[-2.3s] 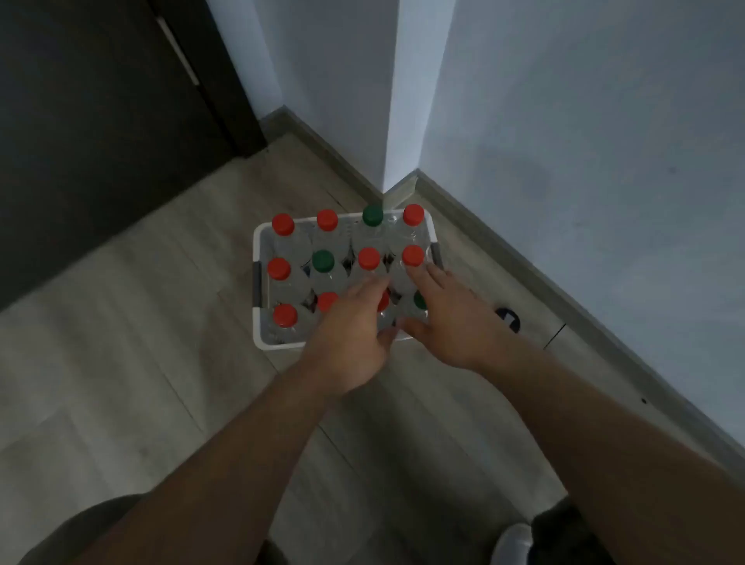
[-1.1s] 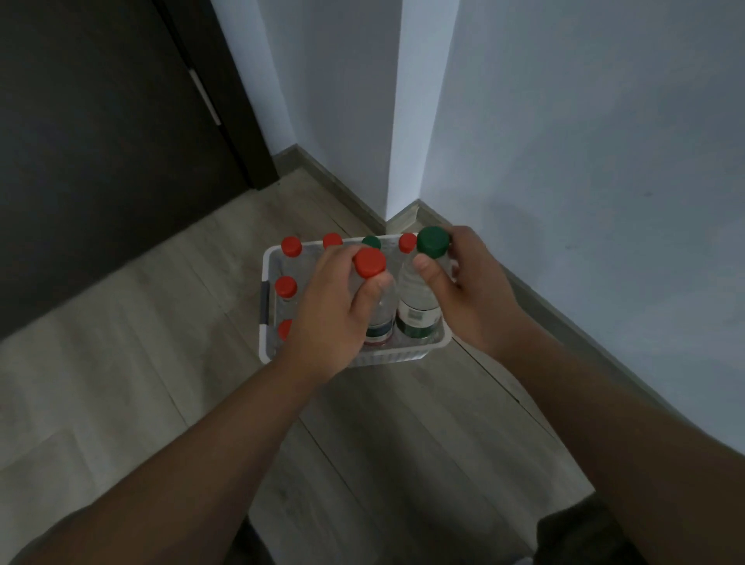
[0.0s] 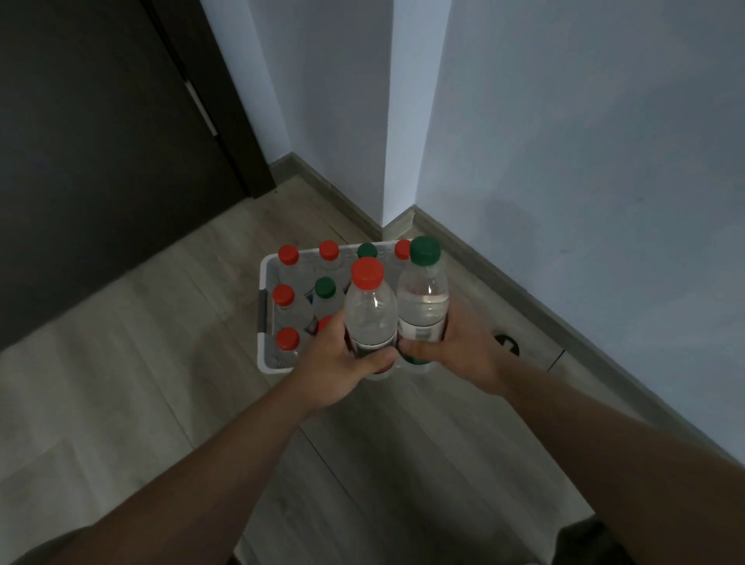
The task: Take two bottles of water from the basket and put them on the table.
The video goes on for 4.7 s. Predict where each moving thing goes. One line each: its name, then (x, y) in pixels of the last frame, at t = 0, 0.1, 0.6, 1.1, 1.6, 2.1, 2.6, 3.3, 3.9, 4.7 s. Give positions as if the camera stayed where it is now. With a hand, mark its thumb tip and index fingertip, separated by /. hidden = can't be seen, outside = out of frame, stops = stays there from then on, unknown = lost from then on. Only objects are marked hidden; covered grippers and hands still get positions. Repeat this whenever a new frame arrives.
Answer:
red-capped water bottle: (371, 324) (372, 322) (336, 278) (350, 301) (349, 338) hidden hidden hidden hidden hidden
green-capped water bottle: (423, 306) (421, 302) (440, 264) (447, 253) (453, 276) hidden hidden hidden hidden hidden
left hand: (395, 353)/(380, 307) (394, 350)/(381, 307) (379, 296)/(352, 264) (371, 336)/(353, 286) (334, 371)/(346, 301) unknown
right hand: (397, 346)/(405, 294) (395, 338)/(405, 290) (400, 285)/(411, 262) (414, 288)/(445, 258) (458, 305)/(459, 254) outside unknown

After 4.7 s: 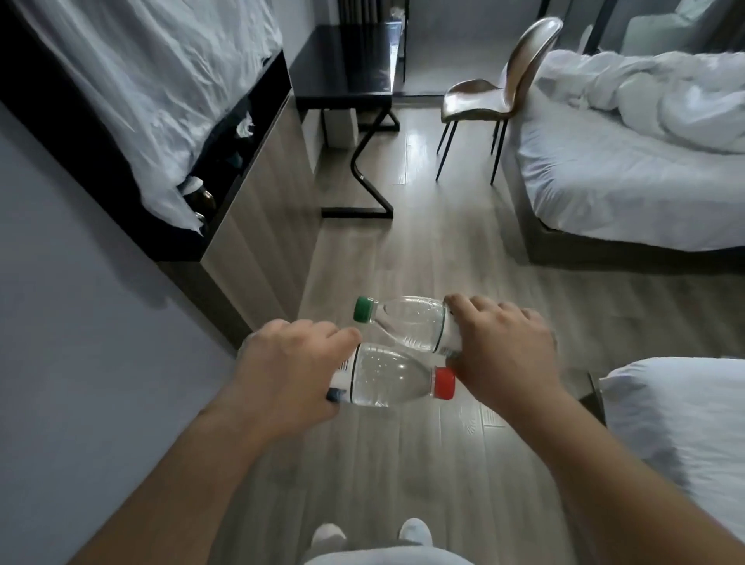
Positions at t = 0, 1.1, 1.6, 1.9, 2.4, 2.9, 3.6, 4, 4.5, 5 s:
red-capped water bottle: (352, 374) (417, 140) (429, 81) (424, 56) (421, 34) (422, 18) (395, 8) (374, 7) (379, 8) (382, 42)
green-capped water bottle: (448, 327) (476, 146) (476, 82) (468, 61) (461, 40) (454, 17) (420, 1) outside (374, 8) (374, 36)
left hand: (327, 401)/(338, 355) (403, 141)/(411, 130) (420, 82)/(425, 71) (415, 56)/(421, 47) (415, 31)/(422, 24) (417, 18)/(420, 10) (390, 10)/(392, 1) (376, 4)/outside (383, 4)/(376, 0) (389, 41)/(381, 35)
right hand: (459, 355)/(450, 309) (473, 157)/(483, 131) (474, 85)/(480, 65) (465, 64)/(471, 44) (460, 42)/(465, 28) (456, 19)/(458, 6) outside outside (381, 4)/outside (382, 36)/(372, 27)

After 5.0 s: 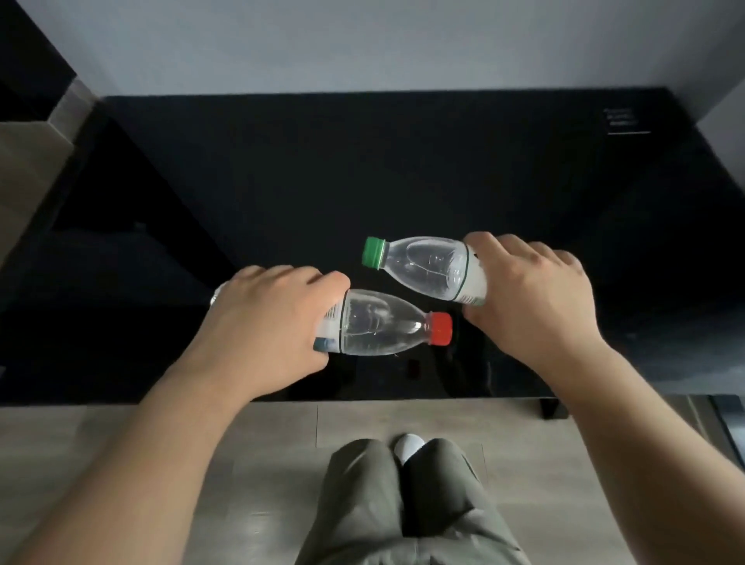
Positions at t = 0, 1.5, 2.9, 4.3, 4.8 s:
red-capped water bottle: (338, 319) (409, 289) (435, 352) (635, 218) (704, 205)
green-capped water bottle: (466, 273) (524, 290) (534, 344) (717, 221) outside
left hand: (319, 351)/(336, 305) (448, 319)/(419, 281) (457, 355)/(487, 268) (613, 236)/(698, 151) (683, 216)/outside
right hand: (474, 310)/(476, 252) (477, 321)/(509, 285) (489, 343)/(559, 256) (684, 242)/(740, 159) outside

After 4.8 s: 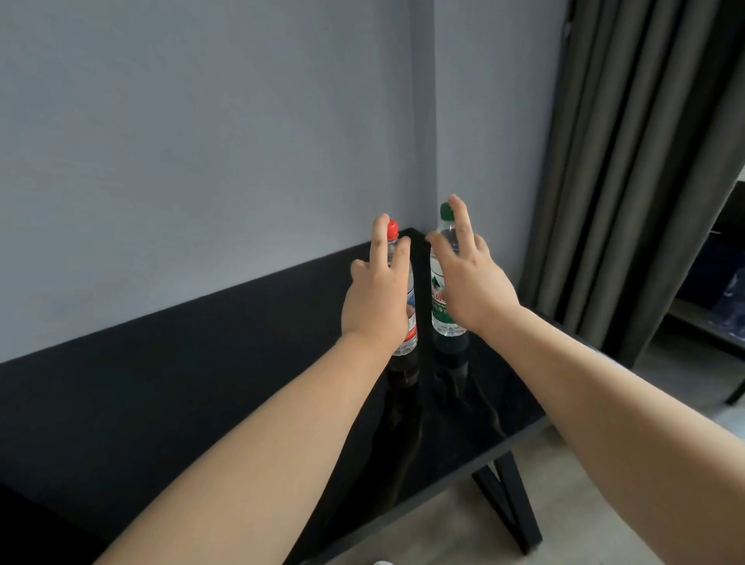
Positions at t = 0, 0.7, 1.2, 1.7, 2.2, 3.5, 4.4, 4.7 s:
red-capped water bottle: (400, 291) (439, 275) (442, 272) (432, 272) (432, 272) (432, 272) hidden hidden
green-capped water bottle: (447, 274) (481, 256) (486, 252) (482, 255) (482, 255) (482, 255) hidden hidden
left hand: (395, 303)/(399, 238) (426, 283)/(438, 221) (431, 282)/(444, 214) (437, 292)/(436, 201) (335, 415)/(282, 325) outside unknown
right hand: (453, 293)/(431, 239) (484, 274)/(466, 226) (483, 273)/(471, 225) (465, 271)/(478, 199) (376, 376)/(418, 287) (20, 302)/(81, 236) unknown

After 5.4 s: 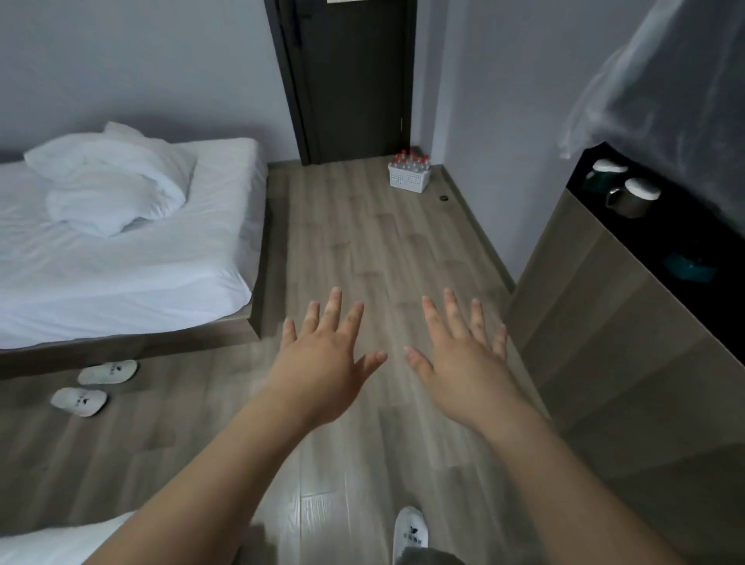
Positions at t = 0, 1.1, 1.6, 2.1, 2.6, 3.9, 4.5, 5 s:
left hand: (384, 346)/(358, 294) (331, 134)/(329, 119) (339, 82)/(336, 71) (343, 61)/(344, 54) (368, 52)/(369, 45) (389, 99)/(389, 98) (394, 146)/(396, 141) (395, 161)/(399, 155)
right hand: (407, 340)/(430, 292) (345, 137)/(362, 121) (353, 86)/(367, 74) (357, 68)/(371, 58) (379, 58)/(392, 51) (391, 103)/(401, 100) (398, 145)/(406, 140) (400, 159)/(407, 152)

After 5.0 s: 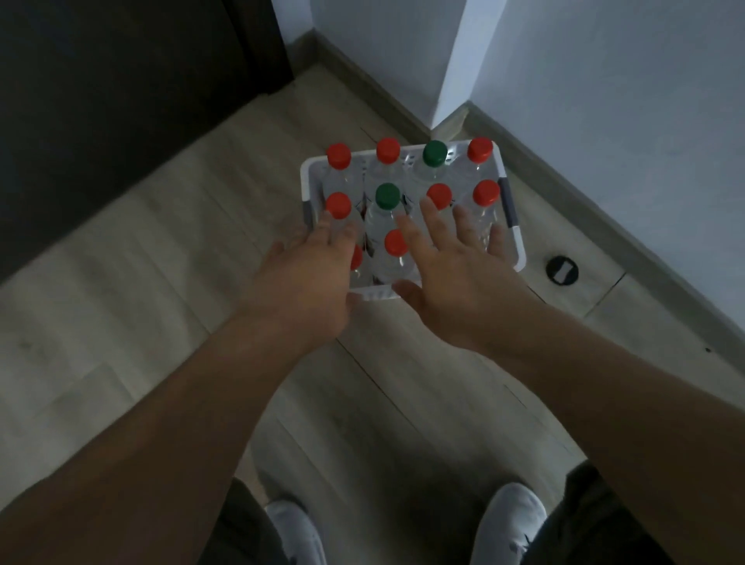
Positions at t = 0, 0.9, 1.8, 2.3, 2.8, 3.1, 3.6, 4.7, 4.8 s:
red-capped water bottle: (355, 263) (351, 266) (351, 221) (358, 242) (359, 252) (355, 252) (342, 206) (385, 244) (458, 150)
red-capped water bottle: (393, 256) (390, 259) (413, 217) (424, 237) (427, 238) (422, 233) (471, 183) (654, 122) outside
left hand: (361, 294)/(354, 228) (363, 268)/(352, 252) (360, 174)/(352, 159) (369, 194)/(363, 164) (396, 293)/(376, 216) (390, 292)/(375, 244) (393, 237)/(356, 180) (346, 293)/(408, 150) unknown
right hand: (392, 278)/(404, 202) (397, 261)/(397, 251) (409, 173)/(411, 158) (429, 189)/(419, 169) (393, 279)/(408, 187) (391, 280)/(401, 218) (421, 214)/(440, 172) outside unknown

